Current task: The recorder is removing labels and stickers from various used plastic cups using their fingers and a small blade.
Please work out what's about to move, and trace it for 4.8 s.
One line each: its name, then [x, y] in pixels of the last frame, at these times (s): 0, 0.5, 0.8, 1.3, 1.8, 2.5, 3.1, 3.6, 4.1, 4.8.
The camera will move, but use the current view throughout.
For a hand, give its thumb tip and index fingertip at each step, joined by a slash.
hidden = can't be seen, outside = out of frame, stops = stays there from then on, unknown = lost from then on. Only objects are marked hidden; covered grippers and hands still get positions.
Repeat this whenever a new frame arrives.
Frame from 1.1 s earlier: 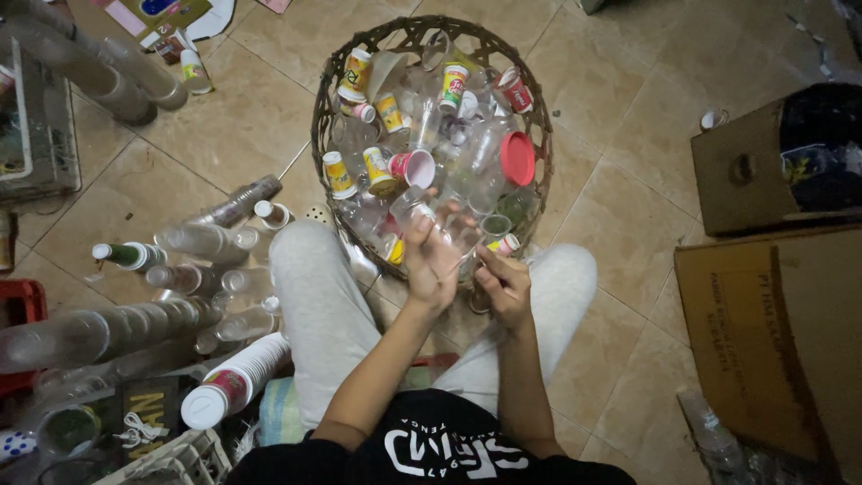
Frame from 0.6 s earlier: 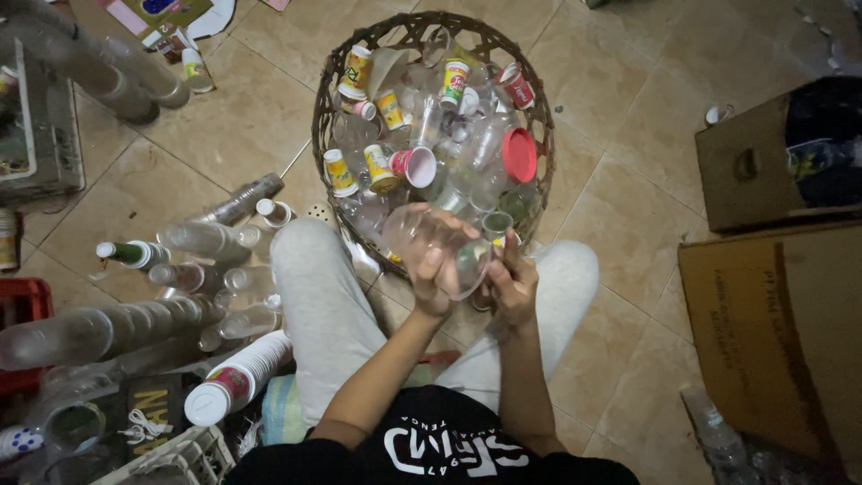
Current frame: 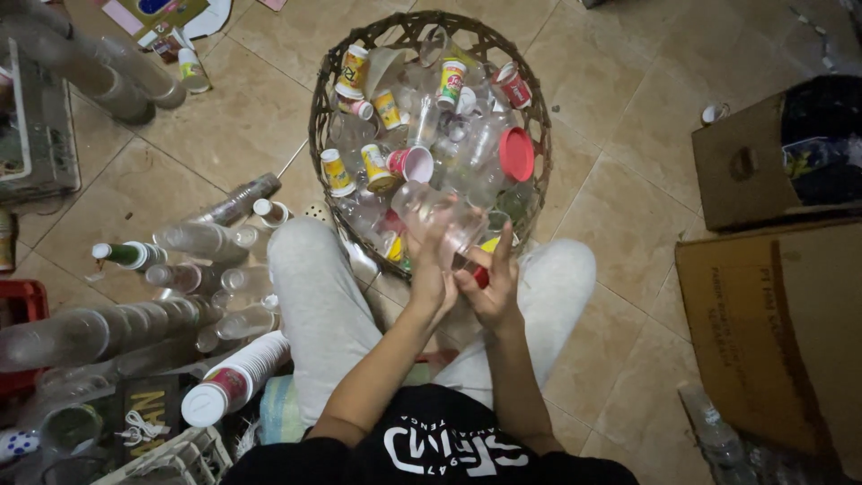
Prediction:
clear plastic cup: [439, 220] [426, 224] [433, 230] [442, 229] [446, 239] [425, 201] [417, 226] [427, 237] [432, 251] [395, 230]
red-handled utility knife: [475, 272] [473, 276] [488, 276] [486, 277] [487, 278] [483, 288] [482, 280] [506, 274] [520, 269] [482, 275]
left hand: [439, 212]/[430, 191] [454, 223]/[406, 193] [464, 235]/[404, 192] [465, 232]/[423, 197] [473, 244]/[425, 201] [420, 209]/[406, 164] [391, 209]/[400, 183] [415, 217]/[418, 197] [427, 221]/[437, 219] [365, 212]/[391, 186]
right hand: [459, 274]/[510, 221] [459, 277]/[488, 228] [473, 276]/[502, 231] [467, 282]/[493, 238] [484, 273]/[488, 240] [485, 267]/[487, 235] [454, 279]/[457, 281] [468, 264]/[470, 262] [481, 262]/[478, 250] [446, 266]/[455, 255]

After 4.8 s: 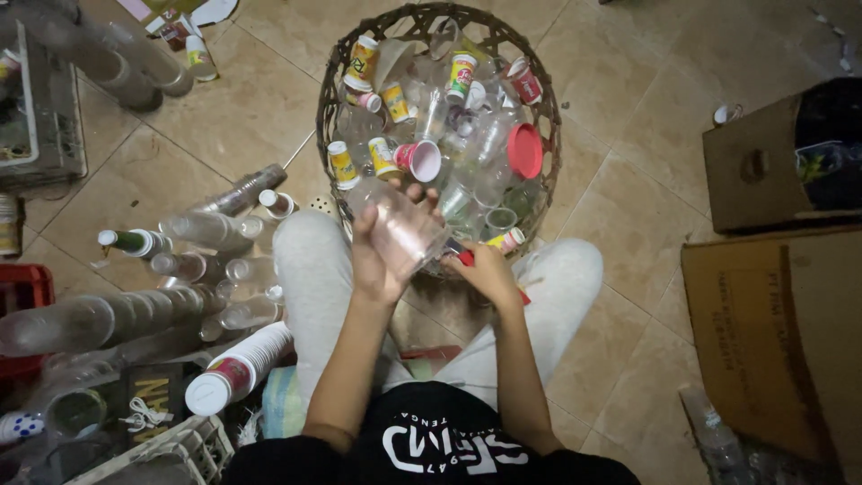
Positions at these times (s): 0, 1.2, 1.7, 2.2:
clear plastic cup: [400, 225] [415, 237] [411, 222] [433, 223]
red-handled utility knife: [485, 272] [500, 298] [556, 292] [535, 314]
left hand: [370, 206]/[396, 180] [434, 276]/[397, 196] [408, 248]/[383, 172] [419, 226]/[415, 171]
right hand: [449, 262]/[459, 251] [462, 312]/[478, 282] [525, 276]/[541, 259] [553, 269]/[560, 239]

